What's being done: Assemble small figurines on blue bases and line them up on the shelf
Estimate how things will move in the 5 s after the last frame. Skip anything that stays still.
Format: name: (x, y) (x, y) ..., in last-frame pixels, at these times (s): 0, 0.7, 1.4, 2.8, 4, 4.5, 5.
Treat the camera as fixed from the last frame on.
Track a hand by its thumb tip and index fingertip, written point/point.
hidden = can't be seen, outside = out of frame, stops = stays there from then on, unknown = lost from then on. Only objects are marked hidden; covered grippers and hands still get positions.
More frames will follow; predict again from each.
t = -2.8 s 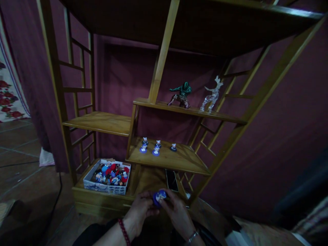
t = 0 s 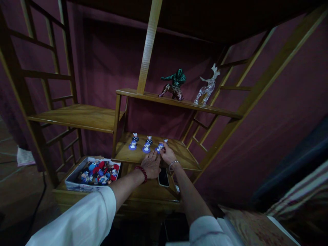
left hand: (161, 169)/(160, 154) (160, 171)/(160, 155) (158, 173)/(160, 155) (134, 147)/(132, 140) stops
right hand: (161, 150)/(159, 142) (160, 151)/(158, 143) (159, 151)/(159, 142) (164, 140)/(164, 136) (152, 141)/(148, 140) (155, 142)/(151, 141) (159, 140)/(157, 136)

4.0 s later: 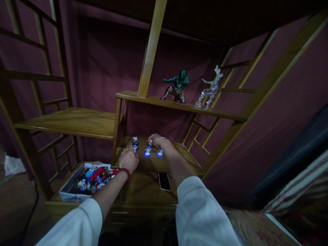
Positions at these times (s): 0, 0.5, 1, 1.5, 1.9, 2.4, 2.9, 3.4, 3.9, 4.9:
right hand: (152, 145)/(148, 143) (155, 146)/(152, 144) (160, 144)/(157, 139) unknown

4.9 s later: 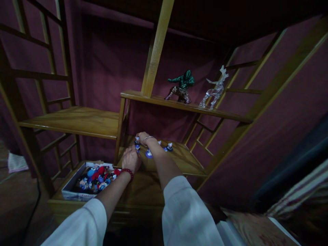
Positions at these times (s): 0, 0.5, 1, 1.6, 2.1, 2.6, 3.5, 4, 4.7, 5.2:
white-headed figurine in black: (137, 141) (145, 143) stops
left hand: (137, 153)/(136, 146) (138, 154)/(135, 145) (137, 154)/(135, 144) (136, 153)/(132, 141) stops
right hand: (139, 143)/(136, 140) (147, 145)/(143, 143) (148, 145)/(145, 142) (146, 141)/(144, 135) (149, 152)/(147, 141) (148, 157)/(152, 142) (145, 156)/(153, 142) (166, 156)/(172, 150) (159, 156)/(167, 146) (158, 156)/(166, 147)

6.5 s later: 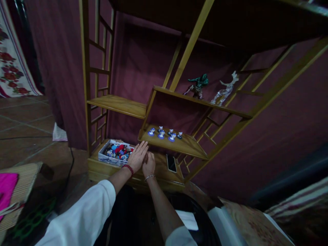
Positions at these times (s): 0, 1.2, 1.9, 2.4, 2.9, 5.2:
left hand: (142, 155)/(149, 147) (121, 160)/(121, 162) (122, 158)/(120, 162) (115, 154)/(114, 152) unknown
right hand: (145, 157)/(143, 152) (126, 158)/(124, 156) (124, 157)/(121, 154) (124, 159)/(123, 152) (124, 157)/(121, 153) (125, 157)/(129, 152)

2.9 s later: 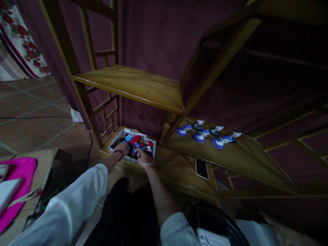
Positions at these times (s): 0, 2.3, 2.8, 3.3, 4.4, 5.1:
right hand: (139, 156)/(136, 150) (141, 155)/(146, 148) (140, 154)/(143, 148) (140, 154)/(141, 147) (139, 155)/(140, 147) (139, 158)/(136, 148)

